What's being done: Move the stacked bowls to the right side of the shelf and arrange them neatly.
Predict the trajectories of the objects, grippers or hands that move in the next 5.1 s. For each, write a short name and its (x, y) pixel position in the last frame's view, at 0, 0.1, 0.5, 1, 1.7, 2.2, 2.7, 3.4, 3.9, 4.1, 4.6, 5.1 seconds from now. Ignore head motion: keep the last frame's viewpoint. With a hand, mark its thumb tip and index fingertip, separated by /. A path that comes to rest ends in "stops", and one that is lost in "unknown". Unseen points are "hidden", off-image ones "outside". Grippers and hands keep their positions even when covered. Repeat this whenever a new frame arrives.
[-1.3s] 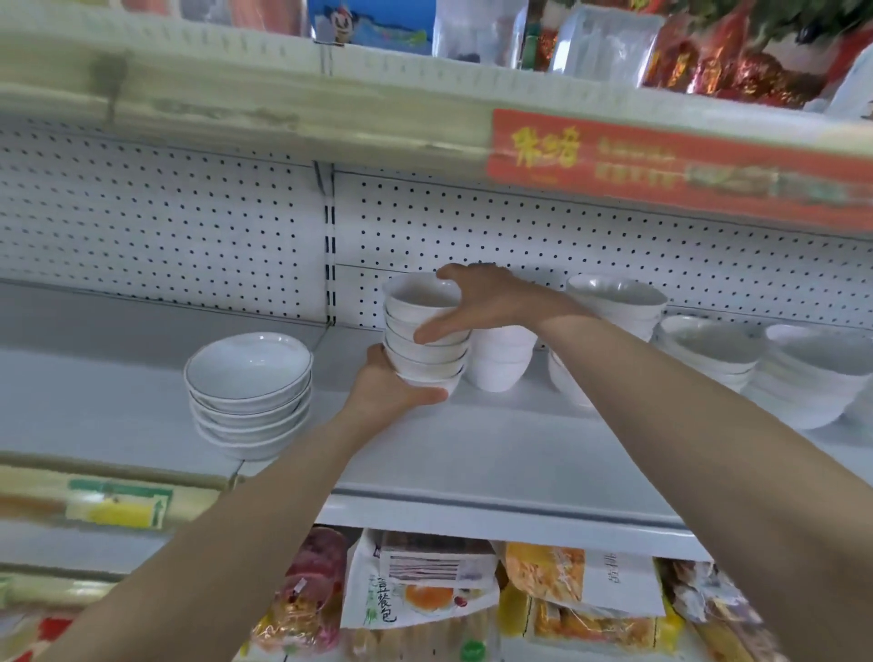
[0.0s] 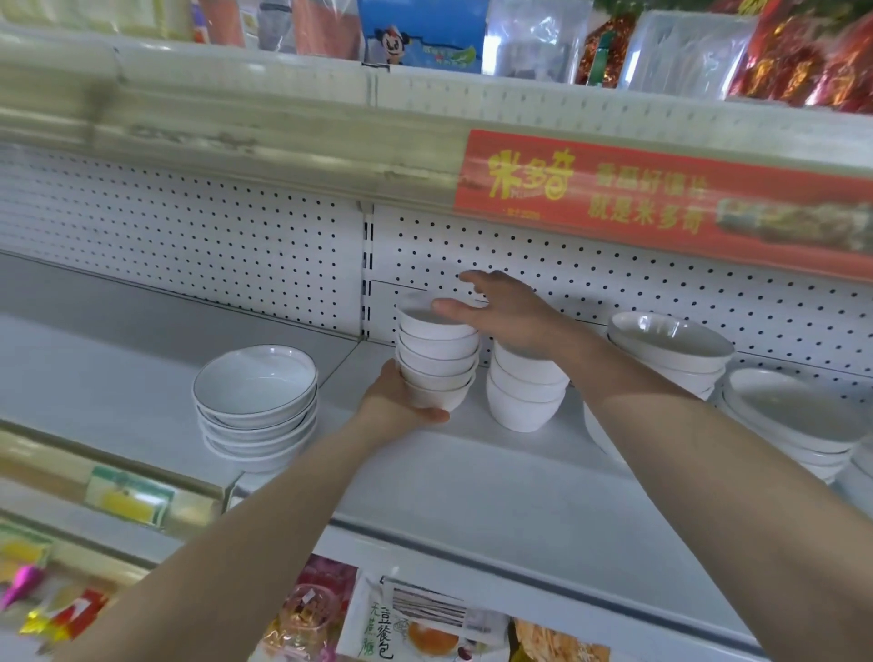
stack of shallow dark-rimmed white bowls: (256, 407) (256, 407) (256, 407) (256, 407) (271, 388) (301, 351) (329, 344) stops
left hand: (446, 414)/(405, 368) (440, 424)/(404, 381) (416, 466)/(409, 419) (236, 461)/(181, 381) (278, 442)/(279, 387) (288, 395)/(309, 361) (315, 388)/(336, 348) (320, 384)/(339, 345) (309, 365)/(327, 326) (309, 362)/(329, 326) (311, 378)/(331, 341) (302, 370)/(321, 313)
right hand: (435, 302)/(458, 276) (441, 290)/(458, 268) (405, 307)/(432, 283) (250, 401)/(318, 335) (244, 410)/(289, 358) (274, 359)/(336, 328) (297, 339)/(369, 316) (295, 337)/(369, 309) (301, 303)/(363, 303) (306, 308)/(362, 307) (286, 332)/(356, 305) (315, 315)/(358, 281)

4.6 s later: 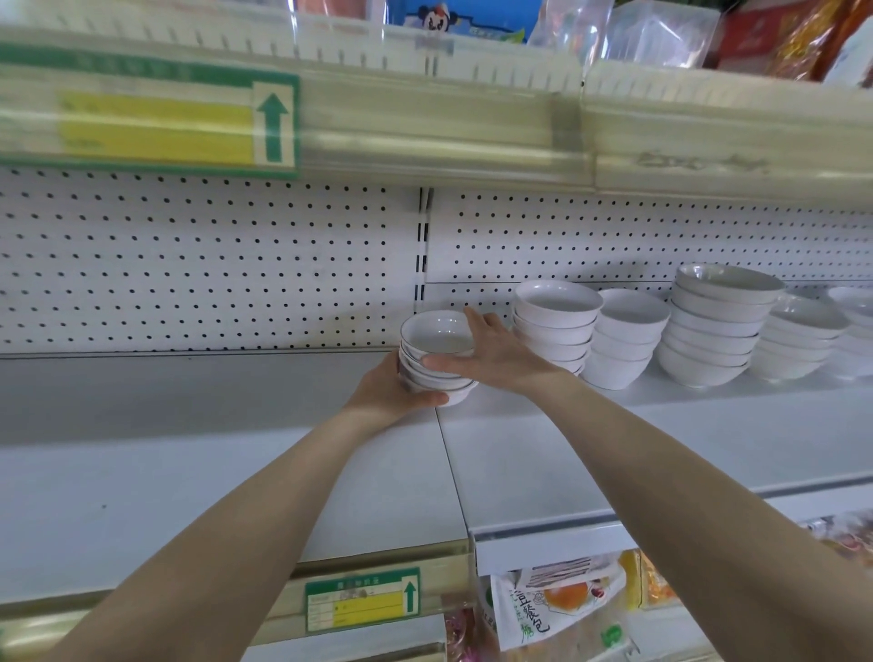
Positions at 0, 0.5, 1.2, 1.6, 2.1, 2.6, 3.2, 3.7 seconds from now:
left hand: (448, 399)/(425, 356) (454, 393)/(416, 330) (481, 351)/(411, 333) (528, 343)/(489, 303) (590, 375)/(522, 341) (575, 378)/(513, 361) (641, 383)/(582, 356) (640, 373)/(581, 342)
right hand: (422, 358)/(455, 312) (459, 332)/(477, 286) (539, 335)/(565, 292) (620, 296)/(621, 272) (620, 334)/(619, 305) (624, 316)/(630, 289) (611, 321)/(624, 281) (620, 326)/(628, 283)

